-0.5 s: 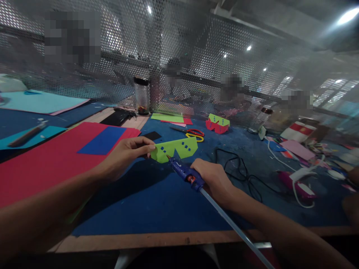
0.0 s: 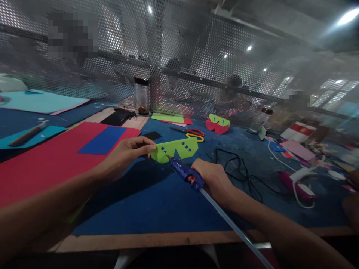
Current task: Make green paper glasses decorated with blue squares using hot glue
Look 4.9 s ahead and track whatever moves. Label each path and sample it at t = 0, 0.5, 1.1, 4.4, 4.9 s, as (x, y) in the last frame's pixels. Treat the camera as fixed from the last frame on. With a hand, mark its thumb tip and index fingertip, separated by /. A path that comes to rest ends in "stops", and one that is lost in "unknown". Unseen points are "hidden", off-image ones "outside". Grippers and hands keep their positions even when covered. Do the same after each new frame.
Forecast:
blue hot glue gun: (188, 173) (188, 173) (191, 170) (175, 148) (174, 148)
right hand: (191, 177)/(195, 180) (192, 177)/(196, 180) (188, 174)/(191, 173) (170, 156)/(182, 158) (170, 156)/(183, 157)

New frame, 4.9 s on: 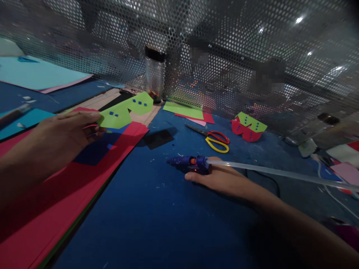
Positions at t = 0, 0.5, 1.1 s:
blue hot glue gun: (191, 163) (194, 160) (215, 198)
right hand: (184, 175)/(202, 179) (187, 172)/(188, 170) (207, 206)/(210, 202)

